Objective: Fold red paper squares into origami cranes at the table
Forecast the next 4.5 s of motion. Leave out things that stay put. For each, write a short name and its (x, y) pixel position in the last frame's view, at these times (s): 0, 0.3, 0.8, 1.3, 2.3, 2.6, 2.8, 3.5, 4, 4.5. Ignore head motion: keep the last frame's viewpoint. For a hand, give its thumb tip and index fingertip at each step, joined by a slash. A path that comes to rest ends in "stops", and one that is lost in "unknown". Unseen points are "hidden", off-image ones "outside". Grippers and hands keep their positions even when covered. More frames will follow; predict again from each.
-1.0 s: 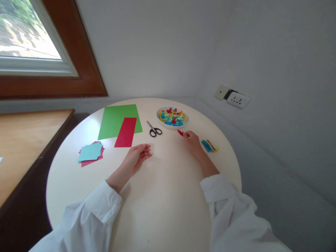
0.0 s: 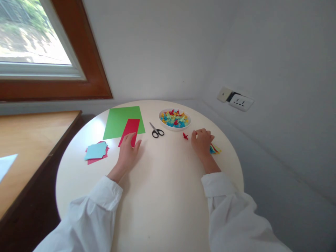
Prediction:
red rectangular paper strip: (130, 132) (130, 132) (135, 134) (127, 136) (171, 161) (173, 161) (175, 160) (175, 156) (174, 153) (169, 152)
left hand: (140, 141)/(137, 134) (137, 145)/(126, 135) (136, 144)/(127, 134) (125, 143)/(126, 139) (148, 170)/(156, 165) (152, 170)/(156, 168) (151, 166)/(153, 168) (152, 165)/(155, 161) (155, 168)/(158, 165) (170, 191)/(170, 172)
right hand: (195, 132)/(193, 135) (192, 133)/(190, 137) (191, 137)/(188, 140) (190, 143)/(187, 146) (161, 175)/(156, 166) (163, 171)/(160, 169) (165, 168)/(163, 168) (168, 159)/(167, 164) stops

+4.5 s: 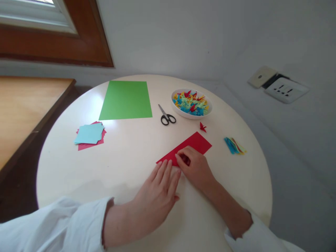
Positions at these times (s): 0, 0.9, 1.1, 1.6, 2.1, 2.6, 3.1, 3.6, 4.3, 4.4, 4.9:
left hand: (179, 194)/(180, 171) (178, 204)/(185, 176) (177, 205)/(185, 177) (179, 203)/(183, 177) (180, 203)/(182, 178) (179, 204)/(181, 178) (180, 203)/(181, 178) (180, 204)/(182, 178) (179, 202)/(178, 175) (178, 198)/(175, 171) (178, 191)/(173, 166)

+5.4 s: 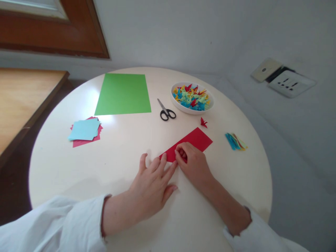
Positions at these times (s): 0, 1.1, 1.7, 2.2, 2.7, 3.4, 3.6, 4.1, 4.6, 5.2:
red rectangular paper strip: (186, 143) (188, 146) (186, 146) (190, 145) (189, 146) (189, 146) (185, 149) (184, 152) (186, 156) (186, 167)
left hand: (177, 183)/(176, 162) (175, 172)/(177, 161) (159, 170)/(160, 162) (172, 177)/(172, 157) (175, 176)/(176, 158) (169, 170)/(175, 157) (164, 166)/(169, 152) (161, 166)/(170, 155) (165, 166)/(168, 155) (171, 171)/(166, 147)
right hand: (179, 151)/(177, 154) (187, 144)/(186, 145) (186, 145)/(184, 146) (185, 143)/(183, 145) (180, 167)/(170, 155) (185, 171)/(178, 158) (185, 173)/(177, 161) (184, 172)/(180, 160) (184, 172)/(181, 162) (195, 173)/(191, 169)

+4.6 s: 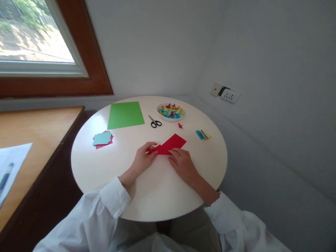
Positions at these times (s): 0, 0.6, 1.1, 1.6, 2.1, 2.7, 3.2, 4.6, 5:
red rectangular paper strip: (169, 145) (169, 150) (168, 151) (166, 148) (165, 148) (164, 145) (170, 146) (158, 143) (158, 143)
left hand: (156, 151)/(158, 145) (159, 151)/(155, 140) (158, 149)/(158, 146) (155, 146)/(154, 141) (154, 146)/(153, 145) (150, 145)/(152, 143) (156, 161)/(162, 156) (153, 152)/(153, 156) (154, 151)/(152, 156)
right hand: (170, 157)/(168, 151) (176, 153)/(173, 152) (174, 155)/(173, 154) (176, 155)/(173, 151) (178, 153)/(176, 151) (172, 156)/(166, 150) (164, 158)/(161, 157) (163, 148)/(165, 150) (163, 149)/(163, 148)

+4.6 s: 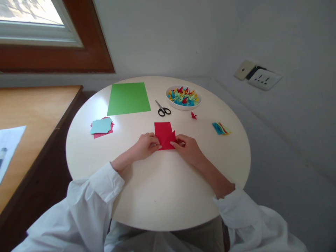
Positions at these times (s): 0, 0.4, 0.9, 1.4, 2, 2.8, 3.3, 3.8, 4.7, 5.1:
left hand: (159, 145)/(158, 150) (160, 145)/(158, 151) (161, 146)/(157, 151) (161, 147)/(155, 151) (161, 148)/(155, 151) (161, 147)/(162, 146) (160, 147)/(170, 151) stops
right hand: (171, 142)/(173, 145) (171, 143)/(171, 142) (172, 145)/(172, 130) (171, 146)/(167, 141) (171, 146)/(166, 141) (171, 147)/(167, 142) (172, 147)/(167, 143) (173, 146)/(168, 143) (172, 147)/(168, 143) (173, 148)/(171, 140)

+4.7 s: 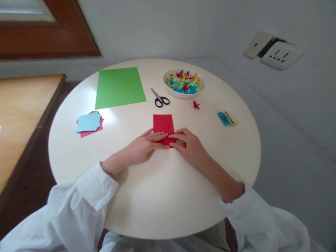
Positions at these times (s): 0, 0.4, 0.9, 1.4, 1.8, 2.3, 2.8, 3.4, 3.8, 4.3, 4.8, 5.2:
left hand: (155, 145)/(170, 148) (154, 146)/(171, 148) (158, 145)/(172, 143) (160, 146)/(170, 134) (160, 146)/(170, 135) (158, 146)/(169, 135) (157, 146)/(169, 134) (116, 122)/(120, 115) (95, 132)/(94, 113) (97, 129)/(97, 115) (93, 125)/(97, 114) (93, 129)/(101, 124)
right hand: (172, 142)/(167, 138) (173, 144)/(170, 135) (174, 143)/(167, 136) (174, 152)/(161, 149) (177, 152)/(166, 150) (180, 154)/(171, 146) stops

